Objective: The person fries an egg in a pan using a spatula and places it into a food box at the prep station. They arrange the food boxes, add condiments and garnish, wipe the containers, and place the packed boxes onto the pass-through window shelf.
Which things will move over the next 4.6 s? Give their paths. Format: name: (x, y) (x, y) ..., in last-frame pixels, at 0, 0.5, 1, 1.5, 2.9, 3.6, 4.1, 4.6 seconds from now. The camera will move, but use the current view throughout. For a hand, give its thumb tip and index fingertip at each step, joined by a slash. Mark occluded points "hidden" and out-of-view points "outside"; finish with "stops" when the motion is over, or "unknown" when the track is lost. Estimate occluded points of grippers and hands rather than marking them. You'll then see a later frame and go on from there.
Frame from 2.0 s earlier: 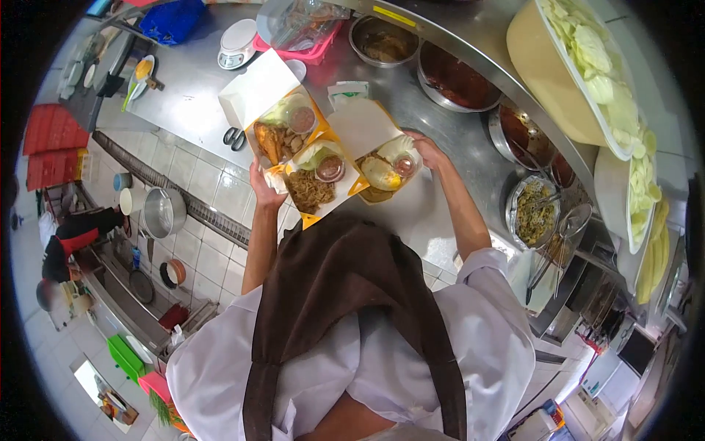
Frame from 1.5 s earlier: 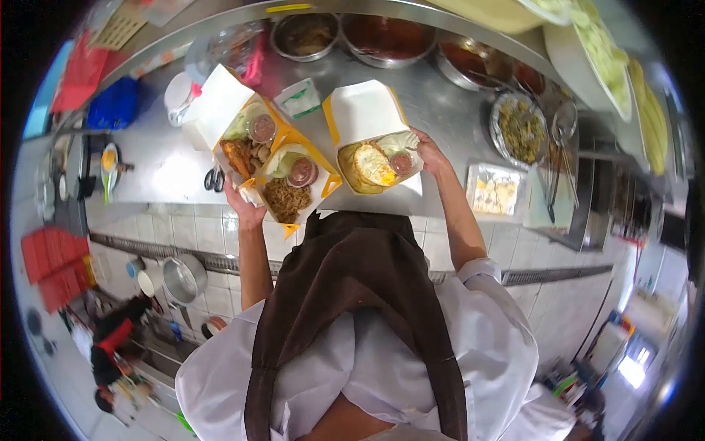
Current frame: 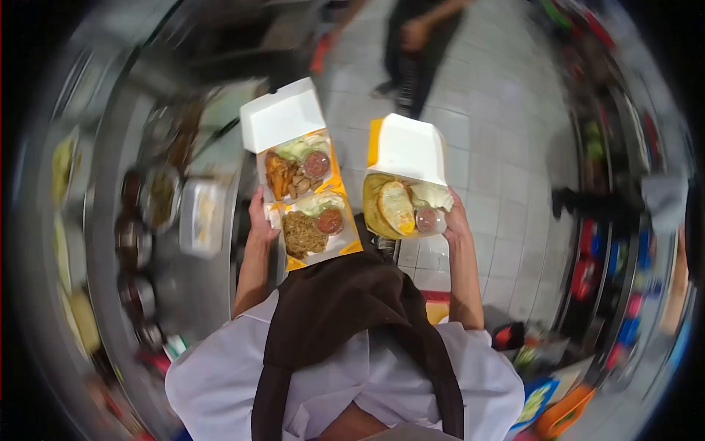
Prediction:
yellow takeaway box with fried egg: (407, 190) (401, 256) (411, 187) (411, 184) (347, 17) outside outside outside
pair of yellow takeaway boxes with chicken and noodles: (304, 190) (298, 207) (304, 199) (303, 192) (262, 44) (256, 43) (277, 51) (290, 50)
left hand: (262, 185)/(285, 176) (252, 179)/(285, 179) (247, 181)/(282, 176) (249, 184)/(283, 174) (227, 40)/(250, 37) (228, 29)/(246, 30) (251, 29)/(266, 32) (264, 32)/(279, 33)
right hand: (441, 187)/(432, 176) (440, 265)/(440, 244) (451, 214)/(451, 183) (451, 204)/(448, 184) (358, 22)/(364, 14) (398, 6)/(414, 7) outside outside

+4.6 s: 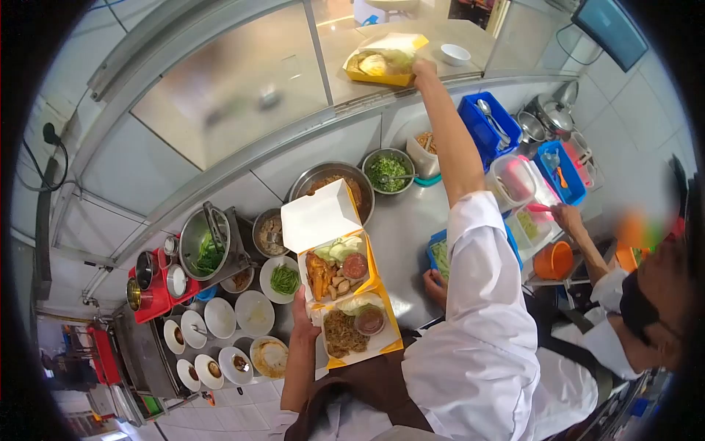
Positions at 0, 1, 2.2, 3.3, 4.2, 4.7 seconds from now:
yellow takeaway box with fried egg: (383, 62) (374, 86) (391, 80) (395, 87) stops
pair of yellow takeaway boxes with chicken and noodles: (343, 288) (349, 247) (335, 109) (343, 115) stops
crumpled white tissue: hidden hidden hidden (368, 83) (415, 166) (427, 236)
left hand: (303, 285)/(318, 275) (308, 242)/(327, 231) (302, 92)/(299, 92) (373, 260)/(377, 257) (385, 196)/(387, 187) (389, 141)/(398, 143)
right hand: (411, 52)/(411, 55) (362, 141)/(358, 139) (410, 93)/(412, 87) (372, 81)/(373, 81) (414, 166)/(416, 158) (435, 225)/(426, 225)

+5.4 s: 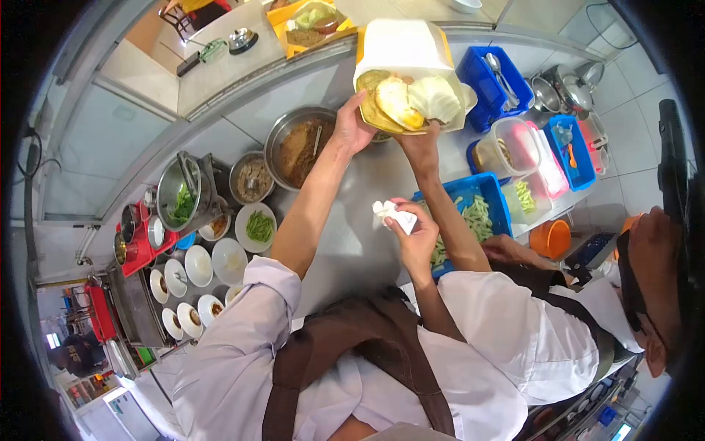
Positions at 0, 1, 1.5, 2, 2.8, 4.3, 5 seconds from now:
yellow takeaway box with fried egg: (410, 88) (325, 240) (325, 249) stops
crumpled white tissue: (393, 216) (316, 264) (312, 264) (303, 261) (307, 276) (315, 258) (334, 260)
left hand: (360, 91)/(380, 83) (303, 254)/(317, 244) (305, 260)/(310, 246) (289, 262)/(304, 252) (287, 263)/(303, 256) (302, 274)/(306, 261) (307, 277)/(310, 263)
right hand: (388, 218)/(397, 210) (325, 261)/(317, 254) (318, 264)/(317, 261) (308, 264)/(308, 260) (319, 280)/(315, 276) (318, 260)/(317, 257) (342, 262)/(336, 258)

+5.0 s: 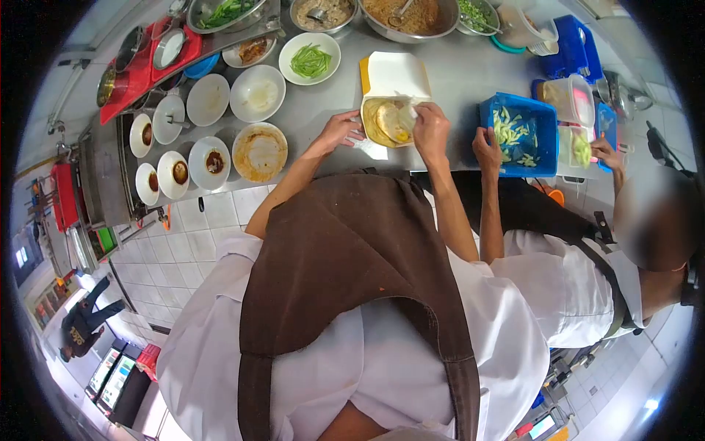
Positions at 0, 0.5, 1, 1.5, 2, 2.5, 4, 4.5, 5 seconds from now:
crumpled white tissue: (410, 111) (404, 123) (402, 129) (388, 121) (369, 126) (386, 125) (383, 112) (382, 105) (376, 96)
left hand: (359, 125)/(360, 114) (359, 127)/(357, 121) (389, 136)/(387, 132) (343, 120)/(342, 117) (353, 139)/(358, 138) (364, 145)/(366, 153) (364, 141)/(372, 154) stops
right hand: (418, 116)/(413, 110) (412, 131)/(408, 124) (410, 138)/(407, 133) (398, 134)/(393, 130) (372, 132)/(372, 129) (394, 131)/(389, 126) (390, 118)/(390, 115) (384, 109)/(385, 105) (385, 105)/(381, 99)

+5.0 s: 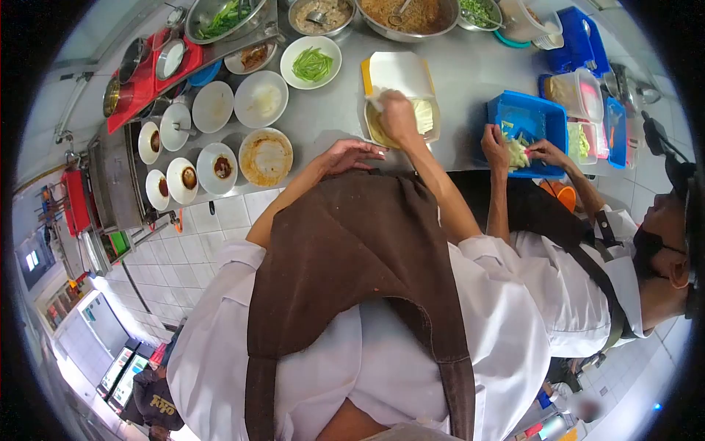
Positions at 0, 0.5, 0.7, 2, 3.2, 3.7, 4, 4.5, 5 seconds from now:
crumpled white tissue: (377, 99) (373, 111) (378, 123) (395, 101) (454, 132) (441, 127) (435, 127) (421, 124) (396, 122)
left hand: (366, 143)/(375, 153) (362, 139)/(366, 149) (360, 138)/(367, 147) (362, 142)/(359, 151) (422, 107)/(432, 98) (417, 102)/(423, 95) (415, 106)/(426, 88) (415, 108)/(420, 98) (410, 101)/(415, 91)
right hand: (386, 108)/(381, 102) (378, 116)/(377, 112) (385, 129)/(382, 124) (406, 108)/(400, 102) (451, 132)/(456, 126) (441, 126)/(444, 122) (436, 124)/(437, 122) (426, 133)/(424, 124) (399, 133)/(399, 129)

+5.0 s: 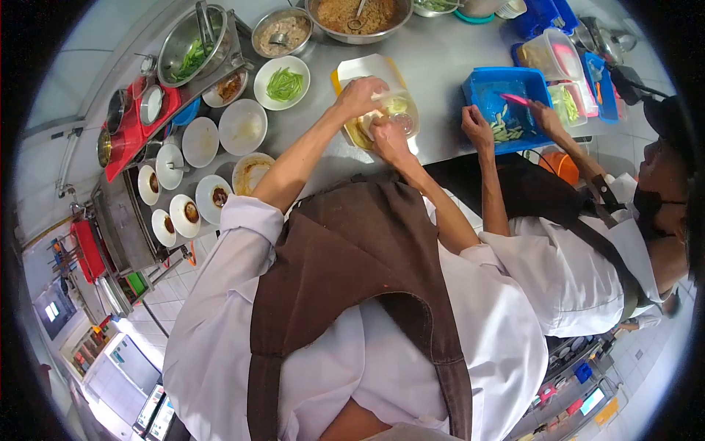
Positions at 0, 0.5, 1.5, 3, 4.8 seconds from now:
crumpled white tissue: (372, 125) (365, 118) (369, 125) (374, 110) (409, 139)
left hand: (382, 101)/(384, 90) (351, 91)/(353, 84) (328, 138)/(331, 129) (333, 137)/(335, 130) (355, 144)/(351, 125)
right hand: (378, 134)/(377, 131) (370, 122)/(372, 118) (378, 138)/(375, 133) (382, 114)/(379, 110) (473, 128)/(463, 132)

